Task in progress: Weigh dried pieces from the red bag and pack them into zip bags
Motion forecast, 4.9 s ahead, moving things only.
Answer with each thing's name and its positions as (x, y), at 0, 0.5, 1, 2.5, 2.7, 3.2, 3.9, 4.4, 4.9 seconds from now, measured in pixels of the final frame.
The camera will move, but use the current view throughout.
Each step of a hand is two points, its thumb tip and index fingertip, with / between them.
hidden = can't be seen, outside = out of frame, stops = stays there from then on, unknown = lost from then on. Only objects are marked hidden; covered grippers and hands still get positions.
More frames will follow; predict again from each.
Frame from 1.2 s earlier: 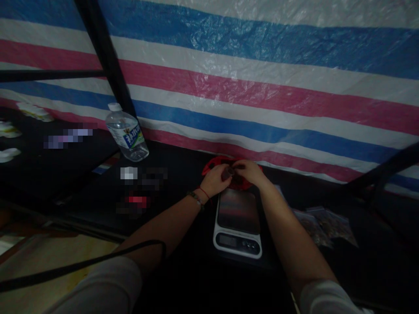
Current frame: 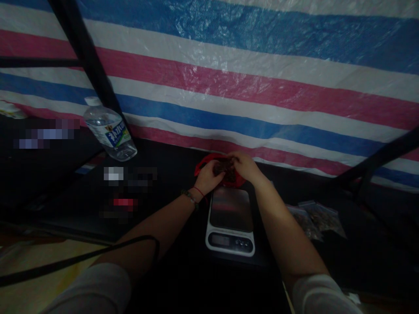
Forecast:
left hand: (223, 173)/(221, 165) (219, 172)/(219, 161) (221, 174)/(221, 164) (223, 175)/(222, 167) (223, 175)/(222, 167) (223, 175)/(223, 167) (223, 175)/(222, 165) (219, 165)/(216, 156) (220, 169)/(219, 160)
right hand: (234, 161)/(223, 158) (225, 178)/(222, 178) (229, 170)/(224, 168) (226, 180)/(224, 178) (227, 177)/(223, 177) (226, 166)/(221, 164) (231, 163)/(222, 159) (222, 179)/(215, 175) (225, 176)/(223, 175)

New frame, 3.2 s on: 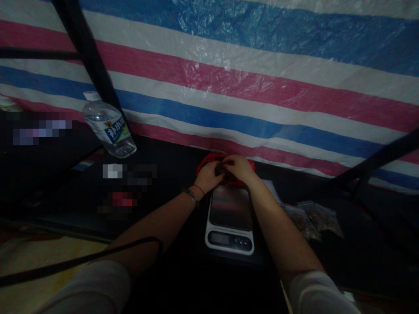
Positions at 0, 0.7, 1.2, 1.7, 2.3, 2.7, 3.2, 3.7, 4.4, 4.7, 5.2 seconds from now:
left hand: (223, 174)/(224, 166) (223, 173)/(222, 163) (219, 164)/(216, 154) (221, 168)/(219, 158) (223, 172)/(220, 163) (224, 173)/(219, 165) (223, 172)/(219, 164) (222, 171)/(221, 158) (218, 168)/(215, 157) (220, 169)/(219, 158) (223, 171)/(222, 161)
right hand: (226, 165)/(221, 163) (231, 162)/(222, 158) (222, 178)/(215, 174) (225, 175)/(223, 174) (223, 166)/(218, 162) (224, 165)/(219, 165) (227, 162)/(219, 159) (226, 162)/(221, 162) (225, 175)/(220, 175) (228, 167)/(223, 165) (222, 165)/(218, 160)

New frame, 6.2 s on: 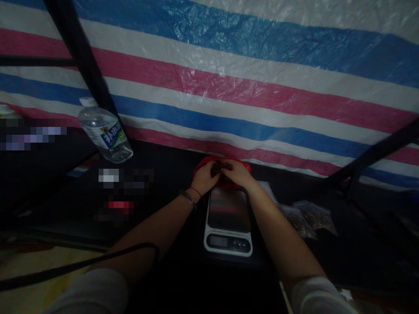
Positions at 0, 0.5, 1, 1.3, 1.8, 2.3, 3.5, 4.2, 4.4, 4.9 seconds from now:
small clear cup: (217, 168) (224, 179) (228, 197) (232, 198) stops
red plastic bag: (223, 166) (222, 168) (223, 170) (223, 170) (232, 171) (231, 171) (233, 172) stops
left hand: (219, 173)/(218, 164) (226, 189)/(230, 171) (231, 210)/(240, 183) (216, 174)/(220, 172) (231, 168)/(225, 164) (230, 169)/(228, 165) (229, 170)/(231, 168) (224, 175)/(227, 175) stops
right hand: (223, 169)/(218, 163) (257, 173)/(253, 170) (258, 174)/(253, 171) (254, 170)/(249, 170) (252, 171)/(249, 173) stops

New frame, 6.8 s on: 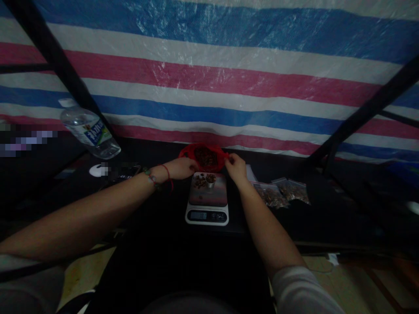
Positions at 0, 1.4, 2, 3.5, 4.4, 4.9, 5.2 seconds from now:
clear zip bag: hidden (239, 173) (239, 169) (209, 164) (195, 158) stops
left hand: (194, 174)/(200, 176) (203, 184)/(203, 183) (201, 158)/(203, 158) (204, 166)/(207, 155) (190, 151)/(189, 150) stops
right hand: (226, 158)/(225, 161) (240, 150)/(237, 155) (240, 172)/(240, 174) (217, 163)/(214, 161) (216, 161)/(213, 159) (211, 171)/(209, 174) (208, 174)/(206, 174)

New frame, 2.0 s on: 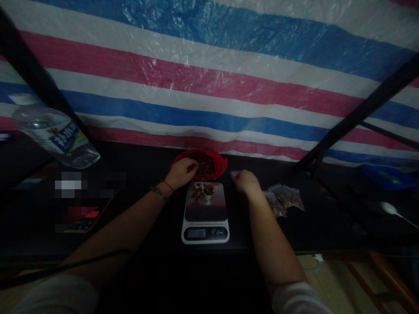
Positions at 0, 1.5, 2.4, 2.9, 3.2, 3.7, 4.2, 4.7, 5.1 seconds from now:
clear zip bag: (236, 176) (209, 175) (191, 167) (188, 165) stops
left hand: (197, 167)/(198, 166) (203, 177)/(205, 165) (186, 159)/(184, 158) (181, 158)/(181, 158) (183, 159)/(182, 158) (184, 159)/(183, 158) (184, 160)/(184, 157) (183, 159)/(183, 157) (182, 158)/(181, 156)
right hand: (237, 180)/(237, 181) (217, 174)/(213, 171) (215, 170)/(210, 167) (208, 180)/(205, 183) (205, 183)/(201, 183) (212, 182)/(206, 186) (213, 180)/(209, 182) (214, 181)/(211, 184) (204, 162)/(198, 157)

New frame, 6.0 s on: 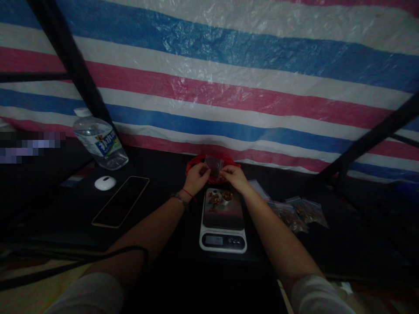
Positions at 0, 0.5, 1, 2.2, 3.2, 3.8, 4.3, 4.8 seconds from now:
small clear cup: (227, 198) (227, 198) (227, 198) (227, 198) (227, 198) (227, 198) (231, 193) (232, 181)
clear zip bag: (214, 167) (218, 171) (217, 173) (219, 171) (218, 172) (214, 174) (212, 173) (217, 182)
left hand: (209, 171)/(209, 170) (216, 176)/(217, 177) (215, 176)/(217, 178) (214, 176)/(214, 178) (221, 183)/(220, 160) (219, 182)/(219, 165) (216, 182)/(214, 166) (222, 192)/(223, 173)
right hand: (220, 173)/(220, 174) (216, 179)/(217, 180) (216, 178)/(218, 180) (227, 171)/(226, 174) (221, 169)/(217, 168) (220, 171)/(217, 169) (229, 206)/(224, 193) (227, 187)/(231, 176)

